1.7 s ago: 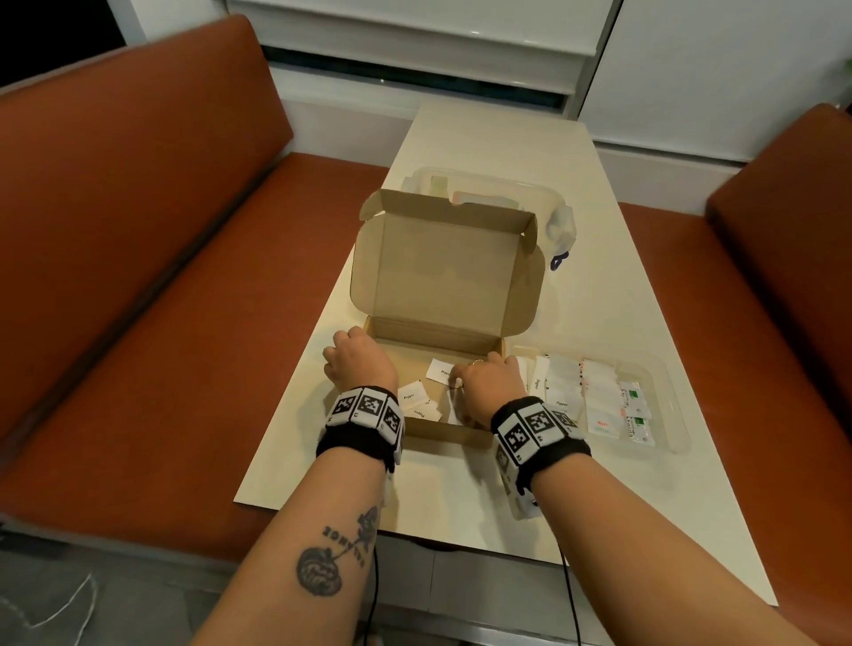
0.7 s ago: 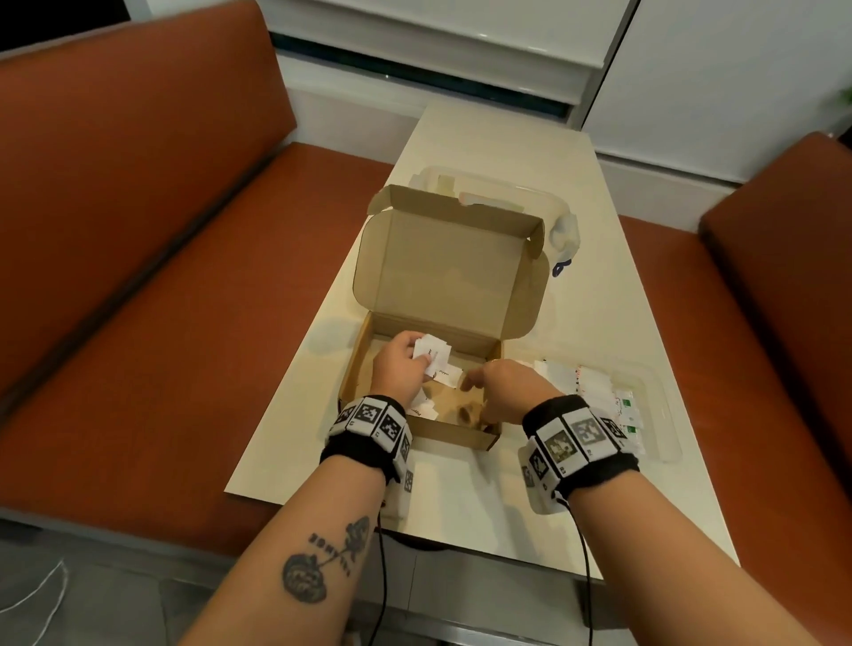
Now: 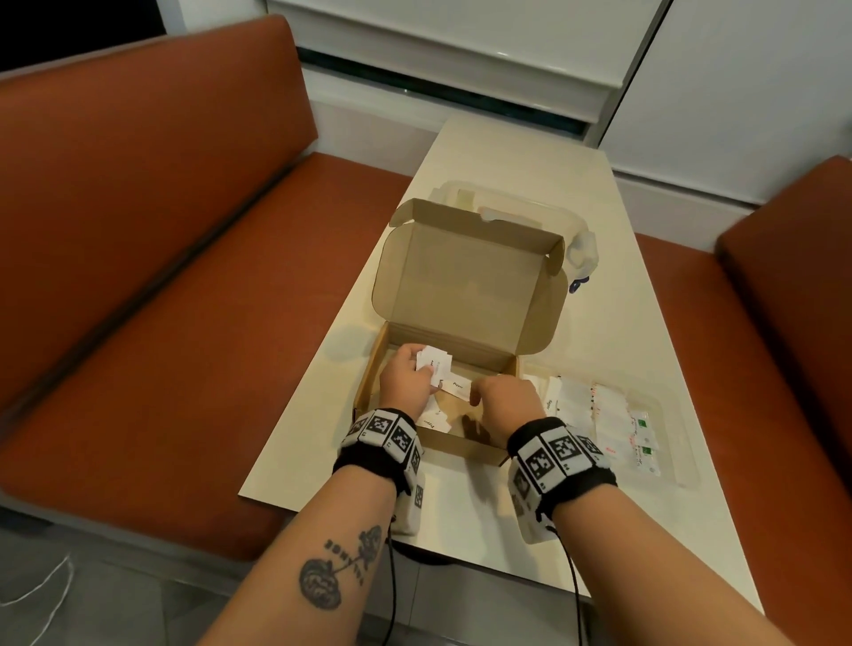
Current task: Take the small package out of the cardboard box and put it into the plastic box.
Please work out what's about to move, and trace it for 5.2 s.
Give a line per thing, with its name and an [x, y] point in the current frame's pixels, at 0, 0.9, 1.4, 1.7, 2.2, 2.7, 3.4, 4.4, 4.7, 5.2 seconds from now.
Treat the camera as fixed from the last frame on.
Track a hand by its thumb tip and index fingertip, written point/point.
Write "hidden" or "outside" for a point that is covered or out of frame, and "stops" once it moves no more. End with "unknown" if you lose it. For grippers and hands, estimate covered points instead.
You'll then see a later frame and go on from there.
bunch of small white packets: [434, 364] [410, 349] [411, 349] [408, 351] [414, 351] [397, 345] [400, 350] [576, 383] [580, 382] [544, 363]
small white packet: [457, 386] [457, 386] [448, 382] [440, 367] [427, 356] hidden hidden hidden hidden hidden
small white packet: [434, 417] [434, 417] [434, 417] [434, 417] [434, 417] [437, 395] [440, 365] hidden hidden hidden
small white packet: hidden hidden hidden hidden hidden hidden hidden hidden [602, 387] [580, 421]
left hand: [422, 366]/[424, 347] [405, 354]/[405, 337] [404, 356]/[404, 337] [400, 360]/[399, 340] [416, 352]/[409, 340] [396, 349]/[385, 335] [394, 357]/[384, 338] [575, 396]/[578, 369] [578, 394]/[581, 368] [544, 373]/[540, 349]
right hand: [487, 401]/[473, 398] [457, 387]/[462, 369] [454, 387]/[464, 377] [455, 373]/[455, 370] [432, 364]/[433, 360] [424, 415]/[426, 385] [448, 380]/[444, 364] [604, 384]/[588, 382] [610, 387]/[607, 381] [587, 412]/[580, 412]

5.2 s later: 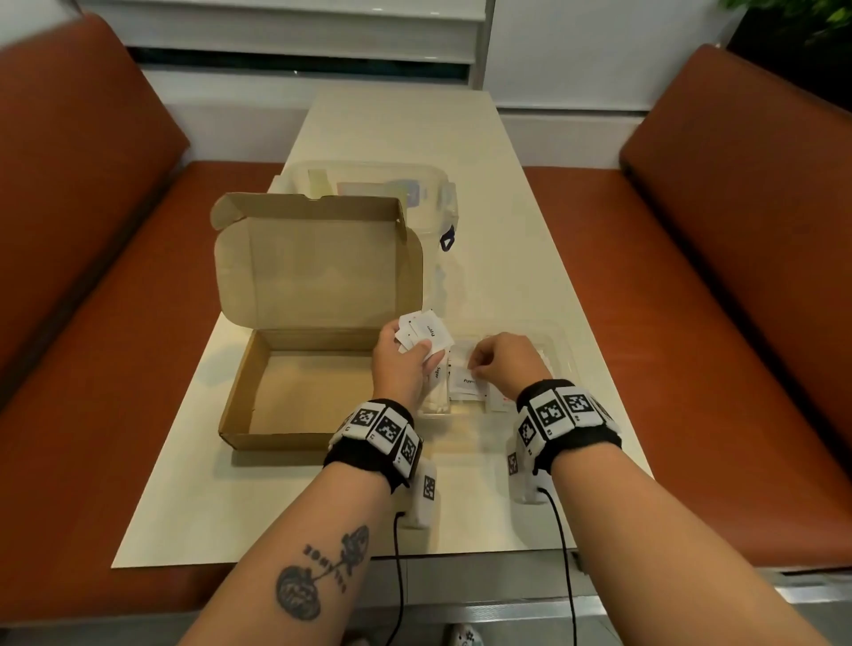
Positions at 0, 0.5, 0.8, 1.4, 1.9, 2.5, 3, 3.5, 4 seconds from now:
bunch of small white packets: [423, 332] [424, 332] [427, 333] [433, 336] [445, 343] [446, 330] [429, 327] stops
small white packet: hidden hidden hidden hidden hidden [469, 329] [471, 345] [464, 365] [461, 378]
left hand: [427, 342]/[415, 319] [427, 344]/[414, 320] [428, 345]/[417, 319] [433, 349]/[424, 321] [449, 355]/[447, 329] [454, 334]/[444, 315] [432, 334]/[427, 312] stops
right hand: [479, 368]/[471, 370] [479, 373]/[469, 370] [478, 376]/[468, 369] [471, 381]/[470, 370] [457, 344]/[456, 329] [476, 328]/[491, 332] [478, 338]/[485, 339] [478, 364]/[479, 364] [473, 377]/[473, 373]

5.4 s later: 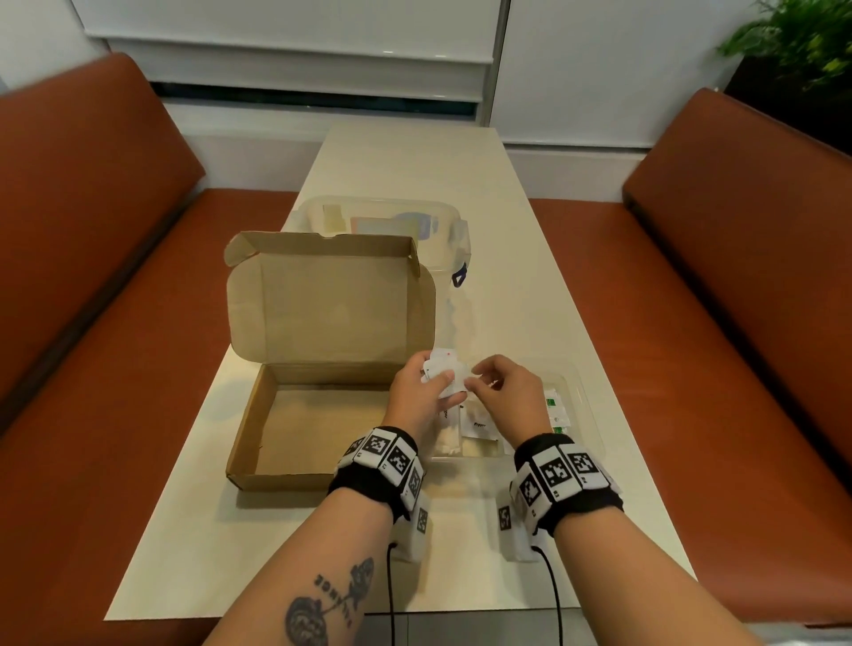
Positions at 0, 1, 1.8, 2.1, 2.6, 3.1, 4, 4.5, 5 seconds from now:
bunch of small white packets: [446, 370] [463, 372] [434, 372] [434, 374] [438, 377] [425, 368] [476, 385] [459, 385] [455, 385]
small white packet: hidden [482, 397] [477, 411] [471, 419] [474, 421] [480, 425] hidden hidden hidden
small white packet: hidden hidden hidden hidden hidden [478, 384] [504, 395] [494, 403] [483, 406]
left hand: [448, 371]/[448, 356] [477, 374]/[473, 358] [437, 377]/[432, 358] [437, 379]/[434, 359] [440, 382]/[437, 360] [433, 368]/[437, 356] [486, 386]/[482, 371] [468, 388]/[471, 380] [467, 389]/[462, 372]
right hand: [467, 378]/[471, 375] [477, 391]/[491, 374] [486, 415]/[483, 416] [482, 418]/[478, 412] [477, 395]/[480, 394] [496, 376]/[494, 385] [509, 391]/[519, 397] [496, 390]/[493, 390] [485, 393]/[483, 390]

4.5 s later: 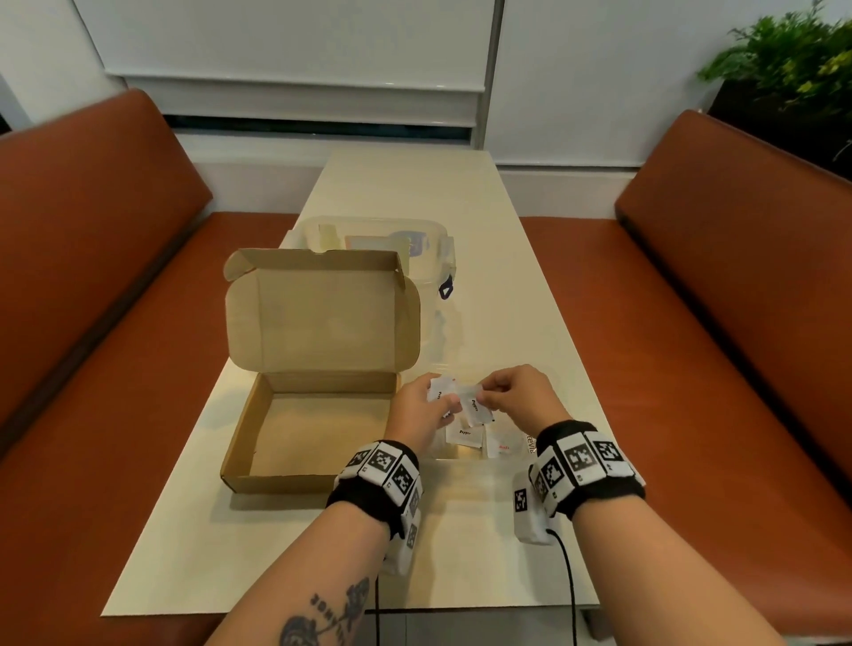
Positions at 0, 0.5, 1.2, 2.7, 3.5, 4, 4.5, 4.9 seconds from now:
bunch of small white packets: [443, 390] [440, 391] [417, 381] [450, 387] [440, 389] [416, 383] [417, 383] [426, 384]
small white packet: [475, 406] [465, 410] [457, 425] [462, 432] [462, 432] hidden hidden hidden
small white packet: hidden hidden hidden hidden [469, 400] [460, 424] stops
left hand: [452, 394]/[454, 385] [451, 394]/[447, 379] [432, 383]/[422, 365] [446, 356]/[455, 363] [450, 398]/[436, 383] [431, 387]/[429, 374] [433, 389]/[430, 375] [439, 391]/[439, 379]
right hand: [479, 395]/[476, 396] [468, 398]/[466, 395] [462, 433]/[463, 432] [455, 389]/[461, 379] [482, 391]/[480, 391] [464, 419]/[462, 422] [480, 421]/[473, 417] [462, 417]/[472, 414]

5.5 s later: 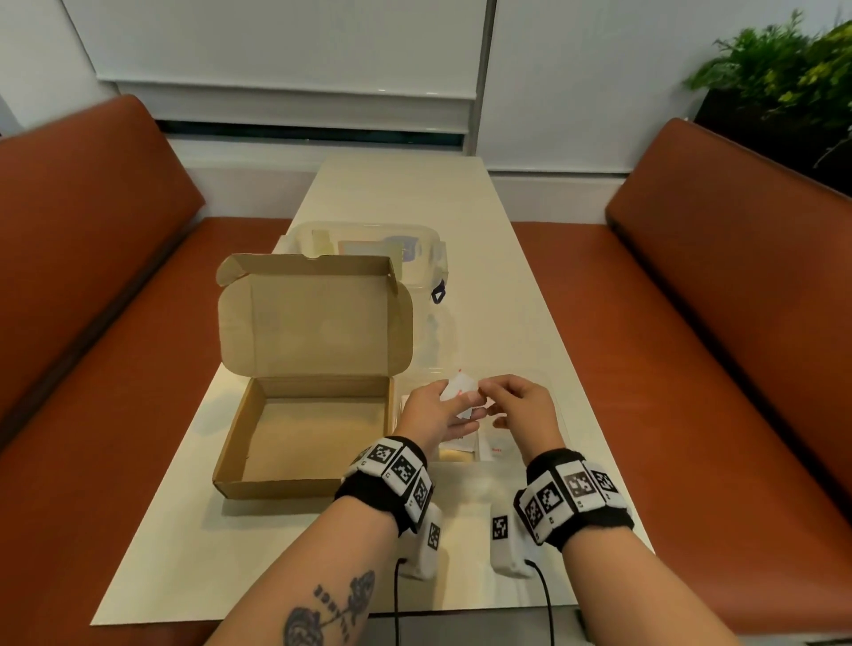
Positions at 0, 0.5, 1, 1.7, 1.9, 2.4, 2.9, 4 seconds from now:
bunch of small white packets: [461, 392] [466, 397] [461, 389] [442, 400] [439, 401] [435, 404] [450, 401] [452, 414]
small white packet: hidden hidden [490, 416] [495, 430] [492, 433] [488, 435] hidden hidden
left hand: [478, 392]/[468, 383] [469, 391]/[472, 384] [472, 393]/[478, 385] [450, 392]/[459, 392] [439, 389]/[454, 394] [433, 385]/[450, 394] [439, 379]/[460, 380] [454, 432]/[453, 419]
right hand: [483, 386]/[478, 391] [484, 395]/[490, 396] [489, 396]/[491, 395] [504, 437]/[507, 439] [501, 439]/[504, 442] [497, 449]/[509, 443] [459, 392]/[459, 391] [468, 421]/[462, 423]

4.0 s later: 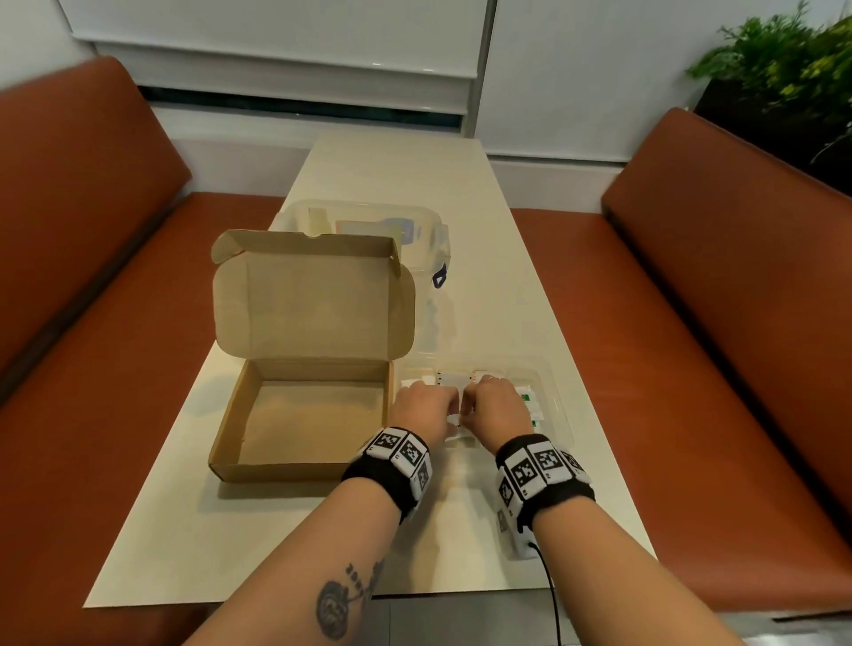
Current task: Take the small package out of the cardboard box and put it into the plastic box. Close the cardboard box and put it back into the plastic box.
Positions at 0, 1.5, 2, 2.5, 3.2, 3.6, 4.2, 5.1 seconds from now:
brown cardboard box: [313, 357] [313, 357] [283, 372] [268, 378] [281, 384] [274, 405] [275, 406] [282, 398]
left hand: [454, 418]/[453, 405] [288, 285]/[278, 297] [177, 282]/[199, 291] [159, 283]/[220, 301] [165, 317]/[216, 328] [213, 346]/[218, 355] [227, 374]/[218, 372] [212, 378]/[202, 412]
right hand: [468, 407]/[462, 409] [405, 308]/[420, 301] [387, 279]/[376, 290] [368, 278]/[347, 282] [389, 305]/[371, 319] [358, 343]/[368, 344] [344, 376]/[353, 367] [347, 392]/[371, 382]

